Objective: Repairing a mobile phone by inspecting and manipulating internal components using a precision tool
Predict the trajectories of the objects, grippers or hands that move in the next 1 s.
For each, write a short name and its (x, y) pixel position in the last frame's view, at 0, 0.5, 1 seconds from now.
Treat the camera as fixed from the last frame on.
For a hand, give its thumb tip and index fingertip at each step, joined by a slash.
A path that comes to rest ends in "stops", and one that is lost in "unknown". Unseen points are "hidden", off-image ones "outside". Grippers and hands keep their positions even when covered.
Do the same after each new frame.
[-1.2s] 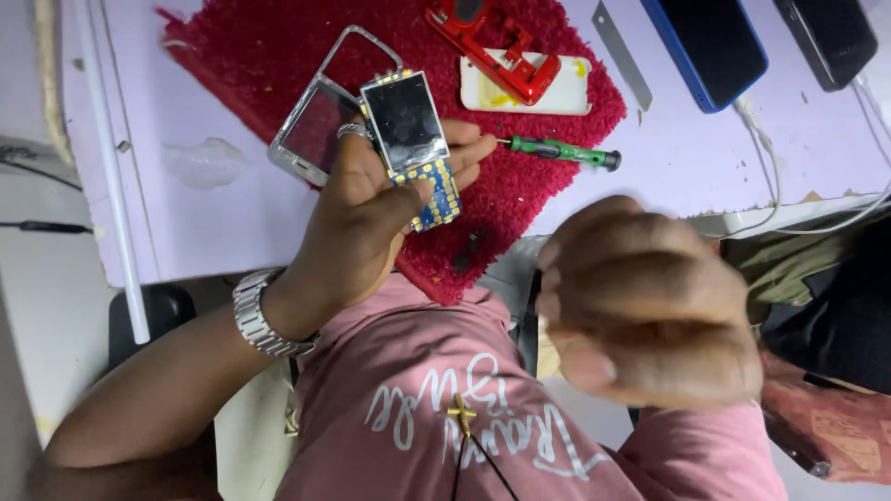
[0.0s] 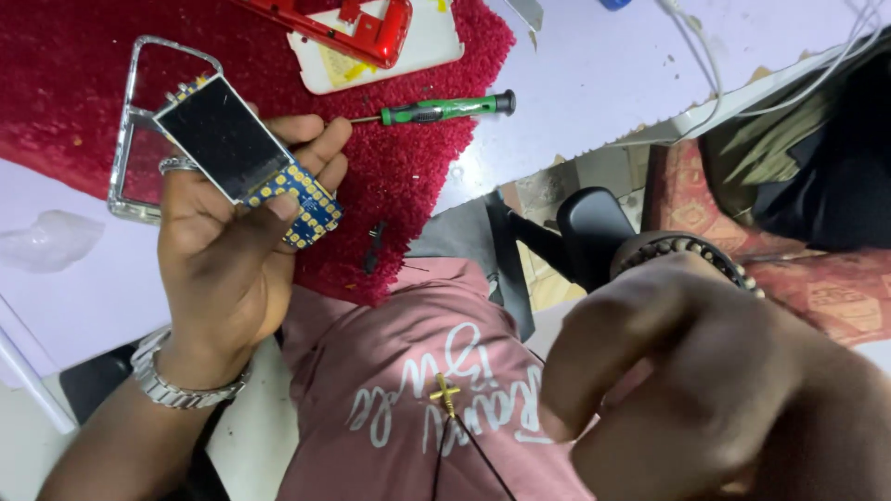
phone circuit board with screen and blue keypad: (248, 160) (238, 185) (251, 198)
left hand: (295, 200)/(302, 140) (282, 202)/(253, 141) (291, 205)/(254, 149)

